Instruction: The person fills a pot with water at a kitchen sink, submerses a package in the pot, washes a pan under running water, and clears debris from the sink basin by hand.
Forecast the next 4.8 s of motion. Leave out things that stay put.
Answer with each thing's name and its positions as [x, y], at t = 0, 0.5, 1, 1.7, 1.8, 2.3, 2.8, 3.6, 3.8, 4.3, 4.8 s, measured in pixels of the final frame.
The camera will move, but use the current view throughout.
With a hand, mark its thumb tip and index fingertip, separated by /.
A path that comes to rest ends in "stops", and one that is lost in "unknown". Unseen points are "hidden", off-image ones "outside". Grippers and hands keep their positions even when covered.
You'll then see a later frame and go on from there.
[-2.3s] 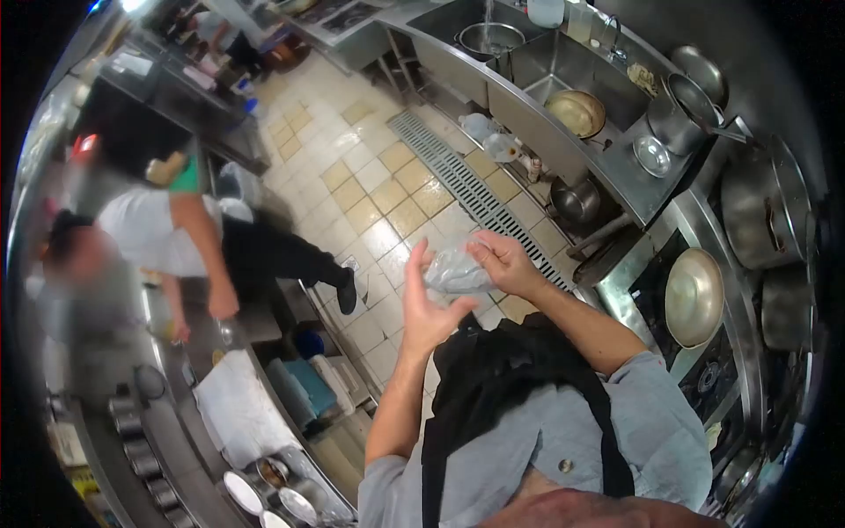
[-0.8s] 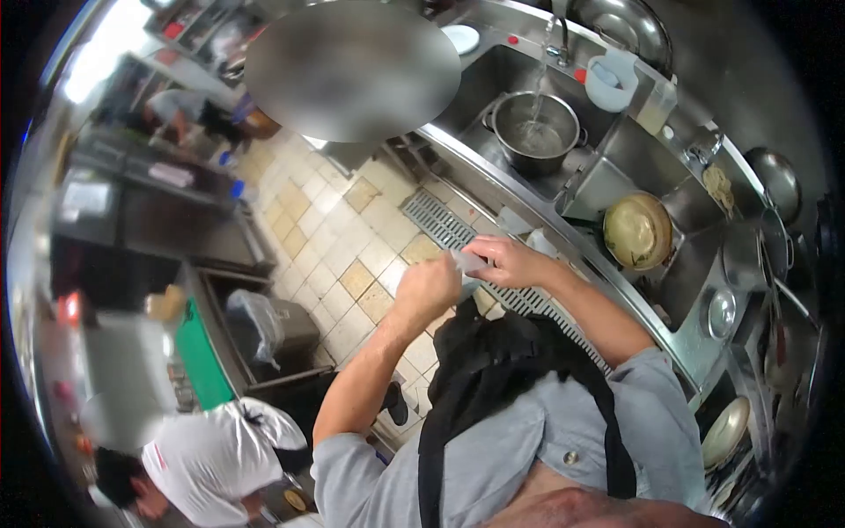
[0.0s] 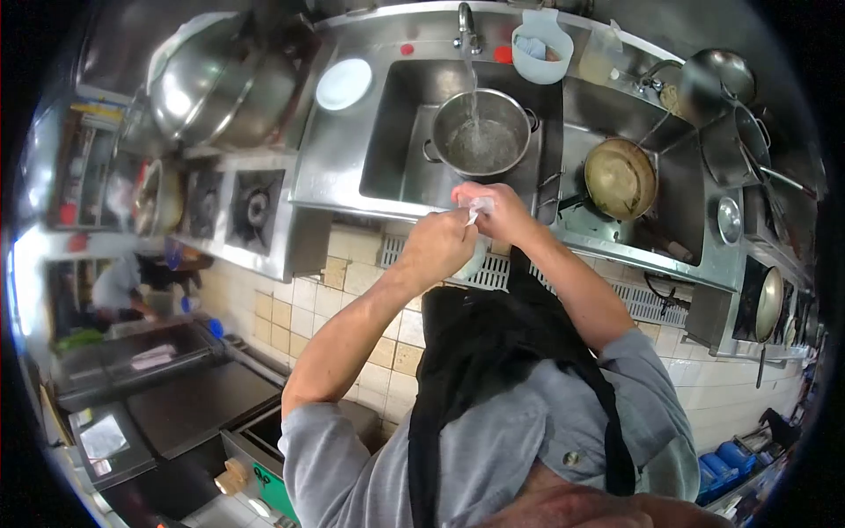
clear plastic bag of white powder: [473, 238] [452, 138] [451, 130] [435, 145] [432, 148] [417, 122] [444, 127] [428, 118] [426, 108] [430, 109] [438, 128]
left hand: [470, 227]/[462, 228] [443, 121]/[436, 129] [436, 116]/[434, 124] [429, 142]/[430, 149] [427, 144]/[427, 151] [415, 109]/[420, 115] [433, 120]/[435, 128] [415, 102]/[422, 109] [420, 100]/[423, 108] [424, 111]/[420, 112] [420, 130]/[416, 128]
right hand: [468, 212]/[455, 199] [473, 135]/[456, 117] [457, 127]/[453, 121] [440, 147]/[447, 149] [438, 146]/[445, 148] [430, 115]/[429, 111] [442, 132]/[444, 129] [449, 116]/[452, 102] [439, 102]/[444, 81] [443, 99]/[438, 112] [445, 114]/[439, 124]

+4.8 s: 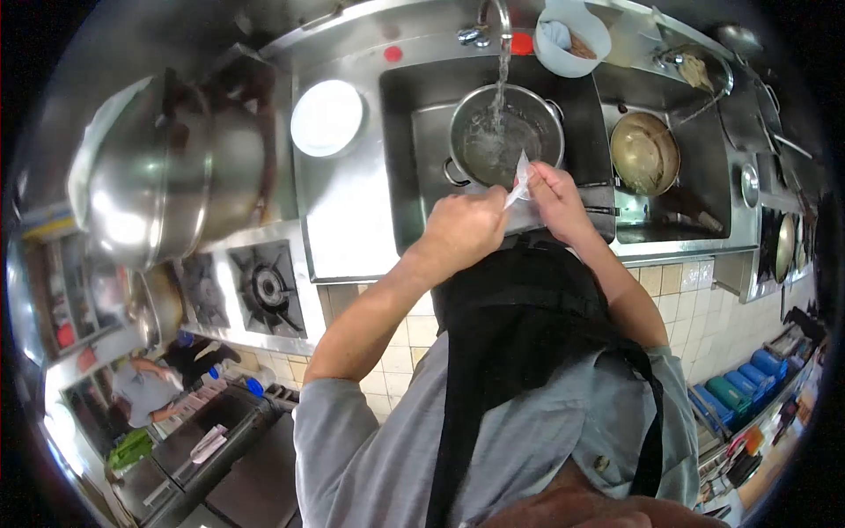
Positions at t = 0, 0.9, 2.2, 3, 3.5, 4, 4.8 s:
clear plastic bag of white powder: [522, 198] [548, 200] [564, 176] [583, 176] [617, 196] [517, 167] [520, 189]
left hand: [504, 210]/[495, 204] [507, 58]/[512, 61] [466, 45]/[461, 42] [600, 211]/[585, 177] [604, 176]/[602, 171] [506, 149]/[502, 140] [520, 177]/[513, 164]
right hand: [523, 175]/[512, 184] [583, 167]/[573, 185] [595, 152]/[587, 165] [594, 146]/[583, 163] [683, 168]/[677, 161] unknown

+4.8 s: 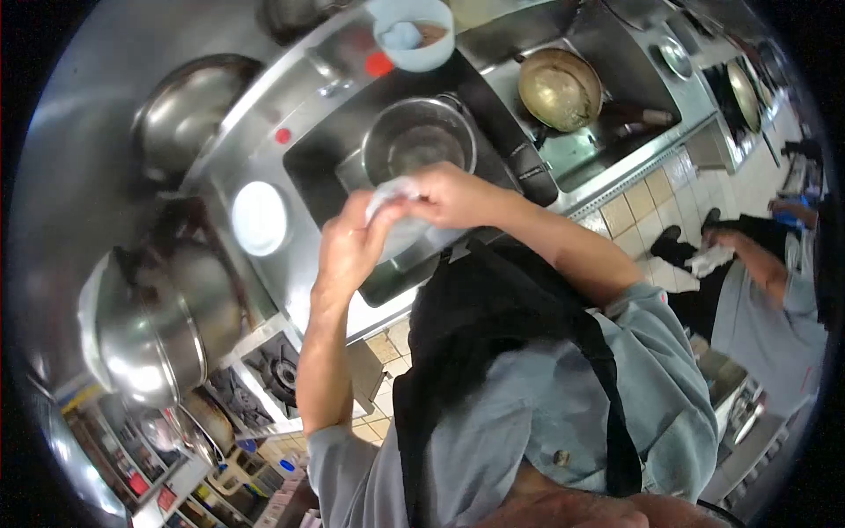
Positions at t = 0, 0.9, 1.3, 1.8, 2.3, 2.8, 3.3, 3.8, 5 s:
clear plastic bag of white powder: [400, 218] [373, 174] [322, 165] [302, 275] [290, 305] [293, 303] [294, 303] [312, 307] [402, 231]
metal tongs: [533, 172] [530, 177] [580, 168] [403, 198] [330, 253] [328, 263] [337, 269] [333, 257] [566, 170]
left hand: [391, 209]/[383, 199] [344, 171]/[348, 158] [286, 154]/[297, 153] [276, 275]/[283, 270] [263, 308]/[277, 294] [280, 296]/[286, 289] [266, 299]/[277, 290] [275, 298]/[271, 298] [390, 224]/[379, 206]
right hand: [399, 214]/[398, 201] [531, 169]/[533, 160] [599, 162]/[594, 161] [411, 175]/[401, 177] [315, 260]/[307, 263] [309, 269]/[299, 268] [314, 294]/[304, 285] [309, 288]/[320, 288] [520, 185]/[520, 190]

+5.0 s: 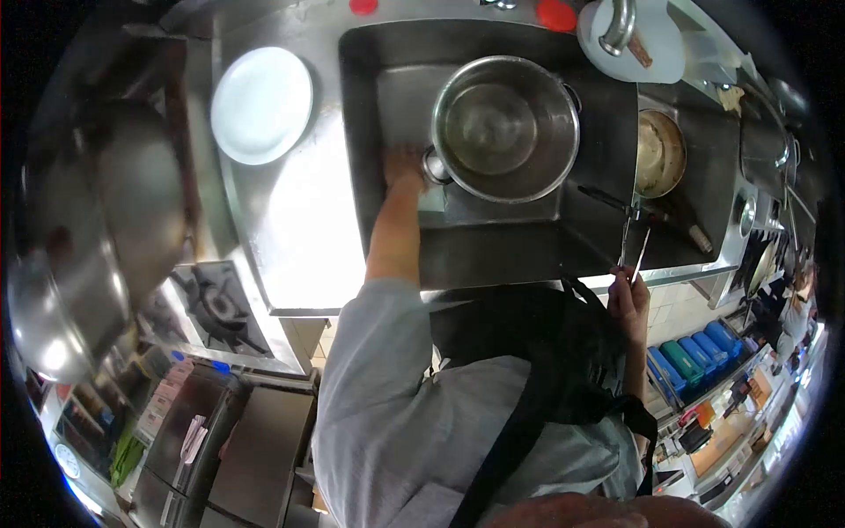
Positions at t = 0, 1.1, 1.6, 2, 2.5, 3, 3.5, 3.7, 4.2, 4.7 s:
clear plastic bag of white powder: [428, 193] [312, 289] [315, 263] [313, 255] [309, 274] [286, 300] [296, 321] [307, 308] [318, 305] [355, 331]
metal tongs: [632, 253] [550, 258] [526, 271] [482, 273] [484, 273] [371, 295] [307, 296] [311, 299] [332, 301] [327, 293]
left hand: [417, 177]/[415, 148] [328, 323]/[318, 314] [263, 282]/[268, 277] [256, 280]/[251, 269] [276, 311]/[280, 295] [238, 296]/[239, 290] [258, 298]/[257, 293] [264, 302]/[258, 299] [295, 315]/[292, 309] [327, 319]/[298, 306]
right hand: [620, 275]/[614, 273] [547, 277]/[544, 275] [525, 288]/[526, 286] [491, 300]/[488, 290] [490, 298]/[488, 289] [398, 325]/[412, 313] [335, 322]/[362, 308] [337, 332]/[359, 317] [345, 328]/[361, 326] [354, 328]/[360, 311]

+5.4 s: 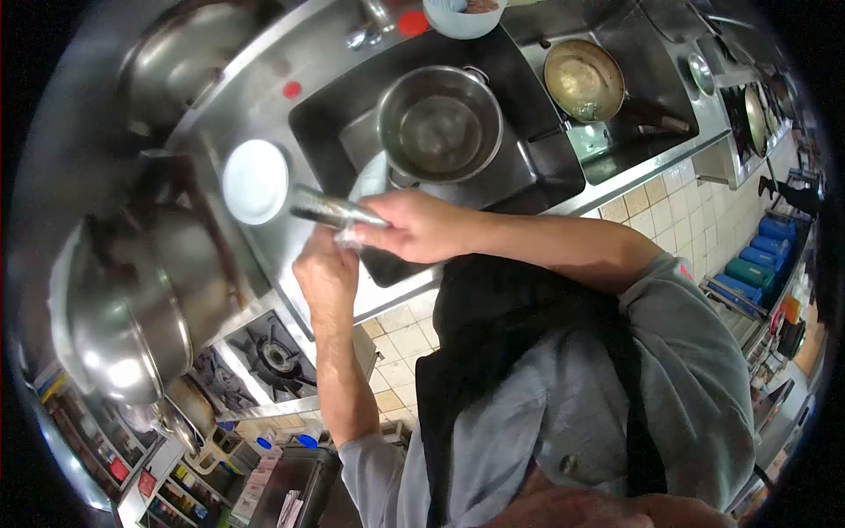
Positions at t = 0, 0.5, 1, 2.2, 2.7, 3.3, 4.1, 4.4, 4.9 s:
clear plastic bag of white powder: [367, 191] [409, 180] [373, 201] [308, 257] stops
metal tongs: [339, 211] [420, 152] [618, 129] [554, 142] [519, 127] [396, 77] [609, 141] [607, 172] [567, 171]
left hand: [339, 237]/[332, 224] [406, 190]/[405, 188] [352, 209]/[356, 205] [341, 261]/[321, 244] [347, 21]/[345, 28] [361, 58]/[400, 57] [375, 61]/[385, 63] [350, 35]/[366, 43] [372, 47]/[365, 55]
right hand: [356, 240]/[354, 234] [434, 179]/[433, 192] [621, 134]/[618, 143] [535, 145]/[543, 151] [496, 90]/[490, 100] [396, 76]/[396, 74] [646, 161]/[639, 150] [640, 176]/[636, 166] [608, 167]/[602, 149]

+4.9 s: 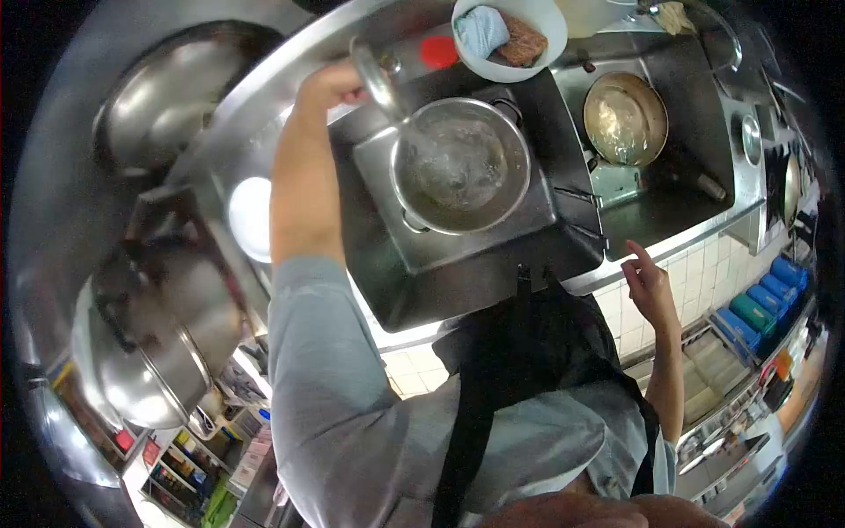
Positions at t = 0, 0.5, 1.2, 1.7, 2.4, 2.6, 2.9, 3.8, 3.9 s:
clear plastic bag of white powder: [315, 310] [315, 310] [301, 324] [455, 290] [523, 231] [525, 227] [527, 217] [534, 255] [530, 267]
left hand: [385, 83]/[378, 90] [415, 218]/[384, 194] [297, 353]/[294, 346] [376, 402]/[403, 383] [448, 224]/[451, 222] [453, 220]/[460, 221] [451, 191]/[453, 191] [497, 235]/[498, 226] [518, 248]/[518, 242]
right hand: [629, 268]/[628, 245] [603, 256]/[594, 240] [479, 291]/[466, 275] [503, 243]/[461, 236] [550, 225]/[538, 216] [555, 220]/[544, 219] [548, 221]/[538, 221] [548, 249]/[538, 247] [537, 248]/[523, 249]

